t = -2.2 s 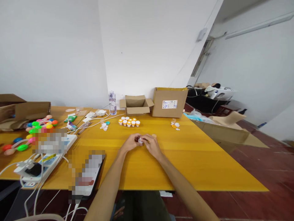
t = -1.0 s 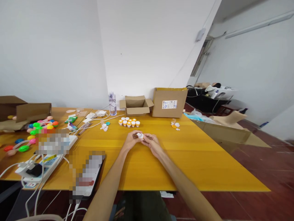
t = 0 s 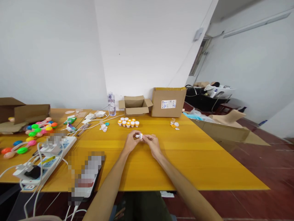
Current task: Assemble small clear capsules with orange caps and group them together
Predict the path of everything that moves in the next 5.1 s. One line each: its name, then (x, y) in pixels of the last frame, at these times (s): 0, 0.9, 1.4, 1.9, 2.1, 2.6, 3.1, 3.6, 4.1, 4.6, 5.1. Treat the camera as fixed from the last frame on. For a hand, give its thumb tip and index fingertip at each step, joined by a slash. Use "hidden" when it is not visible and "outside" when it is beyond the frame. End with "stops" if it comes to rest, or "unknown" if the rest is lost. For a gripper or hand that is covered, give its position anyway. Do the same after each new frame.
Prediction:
right hand: (141, 136)/(141, 137) (142, 136)/(142, 139) (142, 135)/(142, 137) (143, 135)/(143, 138) (143, 134)/(143, 140) (144, 133)/(143, 138) (148, 136)/(147, 135) (144, 136)/(142, 134) (142, 138)/(141, 135) (142, 138)/(140, 136) (140, 140)/(141, 136)

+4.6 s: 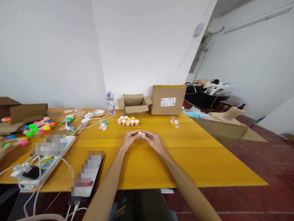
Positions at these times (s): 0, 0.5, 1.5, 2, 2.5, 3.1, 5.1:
assembled clear capsule with orange cap: (142, 134) (141, 135) (142, 135) (142, 136) (142, 136) (141, 137) (139, 120)

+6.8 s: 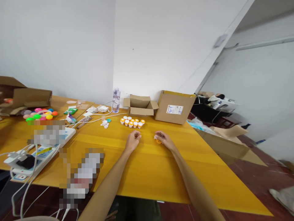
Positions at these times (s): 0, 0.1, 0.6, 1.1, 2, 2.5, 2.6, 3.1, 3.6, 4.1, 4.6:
orange cap: (158, 141) (154, 143) (144, 145) (144, 145) (144, 145) (144, 145) (144, 144) (143, 143) (140, 137) (142, 138) (138, 134)
small white disc: hidden hidden (151, 147) (151, 147) (151, 147) hidden hidden hidden (147, 151) (145, 148) (145, 148)
left hand: (140, 137)/(141, 135) (140, 137)/(141, 135) (139, 142)/(143, 137) (139, 140)/(142, 139) (138, 140)/(142, 139) (141, 143)/(144, 143) (141, 143)/(144, 143) (143, 146)/(143, 144) (141, 136)/(140, 135) (142, 139)/(142, 137) (140, 135)/(138, 134)
right hand: (154, 136)/(154, 135) (150, 137)/(149, 136) (147, 130)/(141, 132) (142, 138)/(141, 136) (150, 138)/(151, 137) (149, 145)/(148, 144) (149, 145)/(149, 143) (150, 146)/(151, 144) (146, 149)/(148, 150) (152, 144)/(149, 145) (153, 143)/(148, 143)

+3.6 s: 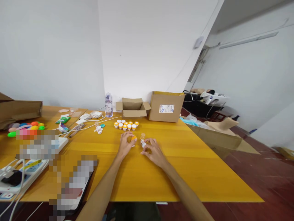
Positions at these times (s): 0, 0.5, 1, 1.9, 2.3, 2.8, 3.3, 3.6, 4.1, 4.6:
orange cap: (134, 139) (135, 140) (131, 137) (134, 140) (131, 136) (134, 139) (134, 138) (134, 138) (135, 140) (138, 144)
left hand: (135, 139)/(134, 138) (136, 141)/(136, 139) (134, 137)/(132, 137) (136, 141)/(135, 141) (133, 137)/(131, 137) (137, 138)/(134, 139) (137, 138)/(134, 139) (136, 138)/(134, 138) (136, 142)/(137, 141) (140, 146)/(140, 145)
right hand: (141, 152)/(143, 152) (146, 146)/(143, 147) (148, 144)/(143, 144) (147, 144)/(143, 142) (147, 144)/(142, 142) (140, 146)/(136, 144) (142, 150)/(139, 145) (145, 150)/(145, 150) (145, 147)/(143, 148) (145, 148)/(142, 148)

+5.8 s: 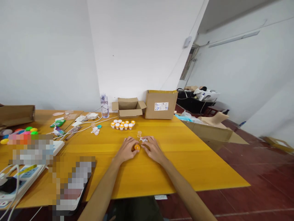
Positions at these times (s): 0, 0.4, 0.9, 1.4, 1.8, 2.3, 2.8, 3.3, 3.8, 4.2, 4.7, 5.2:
left hand: (138, 151)/(141, 146) (138, 150)/(140, 146) (138, 151)/(139, 146) (138, 152)/(138, 147) (132, 143)/(134, 141) (131, 144)/(135, 142) (134, 147)/(138, 145) (138, 152)/(138, 149) stops

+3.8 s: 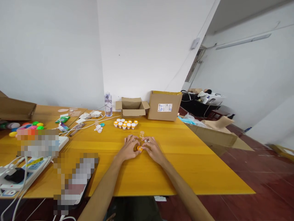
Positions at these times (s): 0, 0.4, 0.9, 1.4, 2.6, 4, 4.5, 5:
right hand: (142, 146)/(140, 148) (142, 147)/(140, 149) (141, 147)/(139, 150) (141, 148)/(139, 150) (141, 147)/(140, 149) (140, 140)/(138, 143) (144, 145)/(143, 147) (140, 149)/(138, 152)

